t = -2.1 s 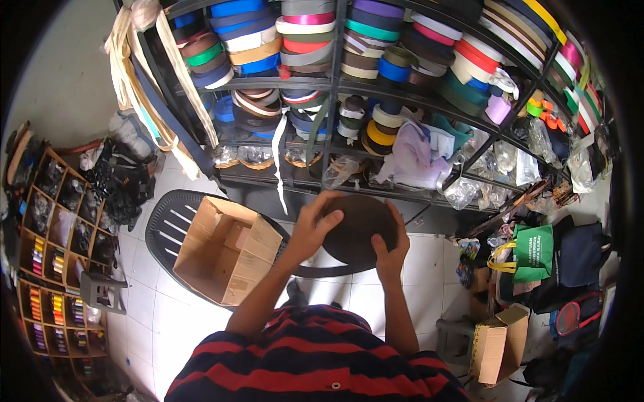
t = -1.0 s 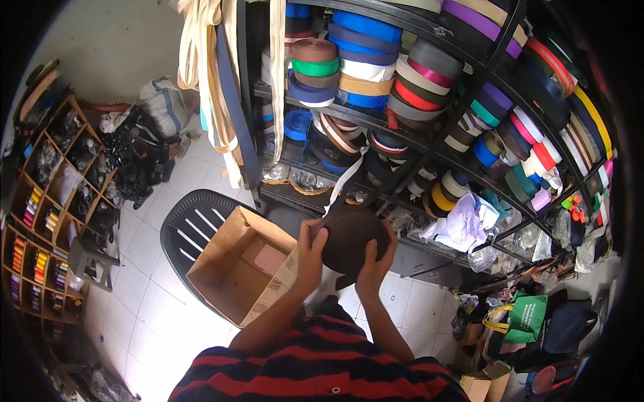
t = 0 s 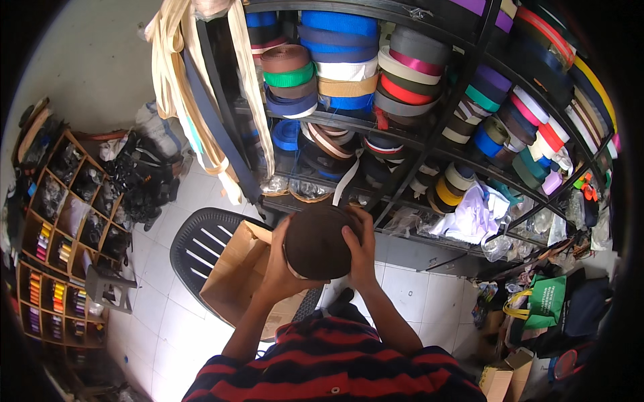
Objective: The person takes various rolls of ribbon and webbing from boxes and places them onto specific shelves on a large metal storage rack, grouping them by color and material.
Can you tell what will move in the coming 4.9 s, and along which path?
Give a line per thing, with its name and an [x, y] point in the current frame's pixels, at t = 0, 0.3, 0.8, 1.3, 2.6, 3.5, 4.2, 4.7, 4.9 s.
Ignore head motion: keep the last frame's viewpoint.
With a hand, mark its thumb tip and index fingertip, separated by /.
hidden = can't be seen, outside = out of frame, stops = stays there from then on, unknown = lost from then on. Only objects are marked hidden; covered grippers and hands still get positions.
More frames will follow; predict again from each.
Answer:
large dark brown webbing roll: [321, 242] [293, 166] outside outside outside outside outside outside hidden
left hand: [327, 283]/[288, 215] [325, 211]/[239, 159] outside [206, 33]/outside outside outside outside outside outside
right hand: [341, 231]/[348, 207] [302, 216]/[339, 142] outside outside unknown

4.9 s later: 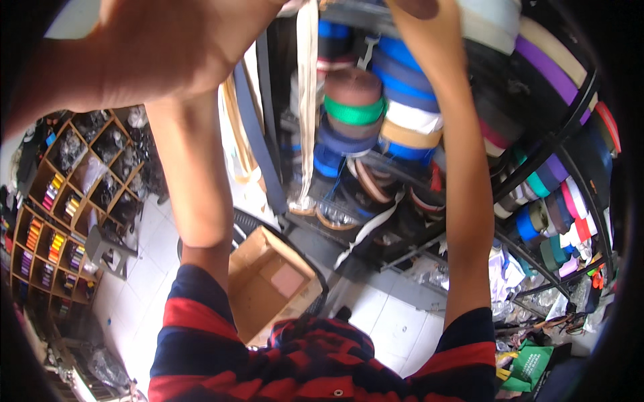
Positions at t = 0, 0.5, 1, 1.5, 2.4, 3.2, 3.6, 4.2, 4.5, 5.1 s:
left hand: outside [364, 289]/[451, 145] [433, 389]/[430, 389] outside outside outside outside outside outside outside
right hand: outside [484, 271]/[499, 250] outside outside outside outside outside outside outside outside

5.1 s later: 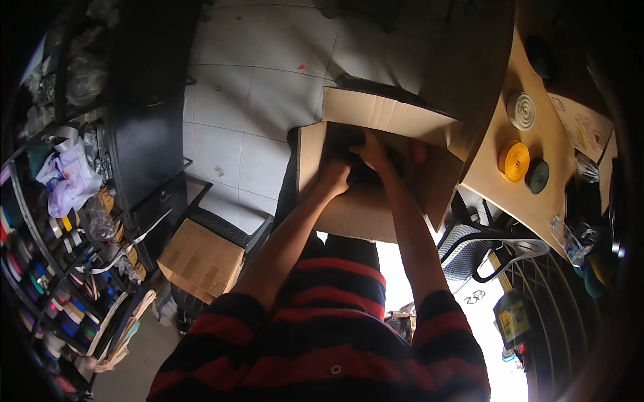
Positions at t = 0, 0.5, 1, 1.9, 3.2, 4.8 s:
small brown webbing roll: hidden hidden [343, 140] [358, 152] [355, 149] hidden
left hand: [345, 183]/[346, 169] [364, 150]/[351, 135] [352, 150]/[325, 135] [346, 134]/[356, 137] [344, 151]/[335, 143] [361, 142]/[339, 129]
right hand: [349, 149]/[360, 126] [379, 159]/[386, 147] [370, 167]/[389, 145] [359, 156]/[384, 137] [374, 173]/[384, 152] [379, 156]/[394, 143]

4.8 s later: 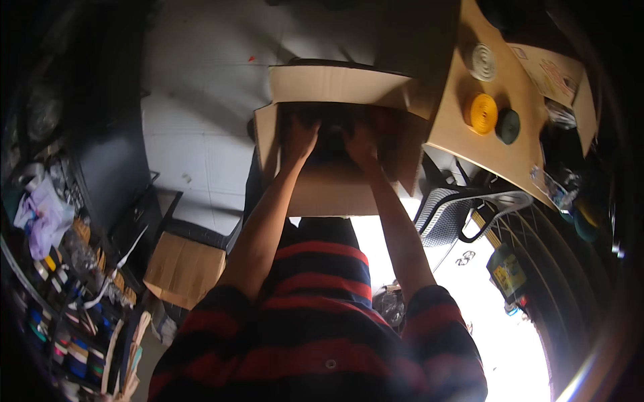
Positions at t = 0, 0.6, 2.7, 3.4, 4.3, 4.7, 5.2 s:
black webbing roll: [497, 17] [497, 17] [177, 254] [165, 294] [138, 275] [106, 267] [73, 225]
left hand: [319, 122]/[295, 113] [316, 170]/[312, 158] [160, 271]/[148, 252] [152, 315]/[143, 322] [134, 304]/[126, 294] [106, 286]/[89, 279] [84, 258]/[80, 252]
right hand: [340, 133]/[353, 117] [492, 127]/[511, 118] [173, 283]/[164, 257] [147, 311]/[148, 289] [122, 289]/[123, 271] [106, 268]/[92, 257] [76, 234]/[63, 229]

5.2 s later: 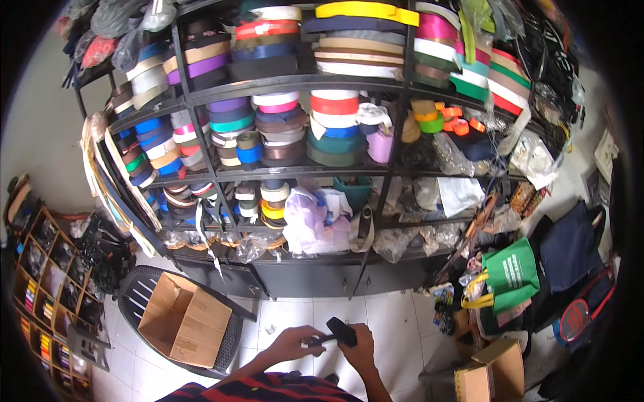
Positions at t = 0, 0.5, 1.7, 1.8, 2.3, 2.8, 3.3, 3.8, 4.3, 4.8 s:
black webbing roll: [342, 332] [299, 316] [245, 296] [242, 296] [247, 289] [256, 279] [283, 287] [311, 292] stops
left hand: [319, 344]/[320, 334] [289, 320]/[286, 302] [240, 301]/[240, 290] [239, 301]/[238, 288] [239, 291]/[240, 277] [242, 268]/[251, 266] [277, 272]/[282, 268] [313, 278]/[314, 273] [320, 287]/[319, 281] [312, 280]/[314, 276]
right hand: [339, 338]/[348, 328] [306, 342]/[309, 311] [247, 303]/[248, 286] [245, 306]/[247, 285] [246, 296]/[256, 283] [260, 282]/[269, 272] [289, 290]/[299, 282] [317, 296]/[329, 288] [323, 297]/[330, 289] [321, 292]/[328, 286]

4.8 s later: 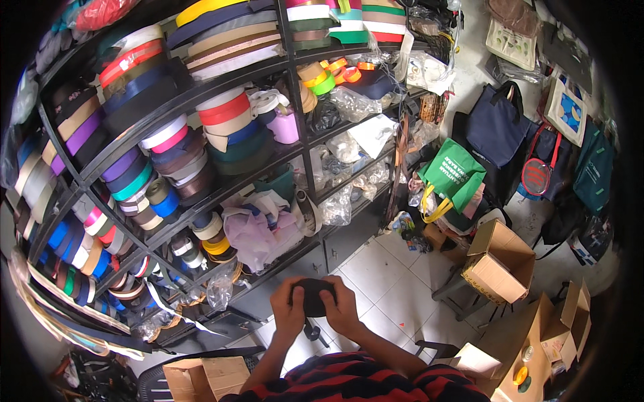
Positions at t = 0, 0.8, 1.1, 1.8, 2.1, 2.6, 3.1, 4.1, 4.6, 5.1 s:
black webbing roll: [313, 297] [279, 312] [257, 315] [240, 288] [253, 280] [286, 261] [361, 238] [391, 224] [398, 225] [376, 242]
left hand: [305, 287]/[303, 282] [265, 301]/[266, 297] [238, 307]/[244, 303] [208, 335]/[204, 323] [214, 326]/[206, 325] [269, 283]/[253, 255] [349, 230]/[348, 222] [376, 217]/[371, 213] [383, 216]/[382, 217] [363, 231]/[362, 229]
right hand: [320, 292]/[321, 282] [288, 305]/[286, 296] [269, 311]/[267, 299] [247, 278]/[247, 267] [261, 265]/[260, 258] [300, 249]/[295, 237] [369, 224]/[365, 219] [404, 218]/[401, 214] [414, 218]/[409, 218] [393, 231]/[385, 233]

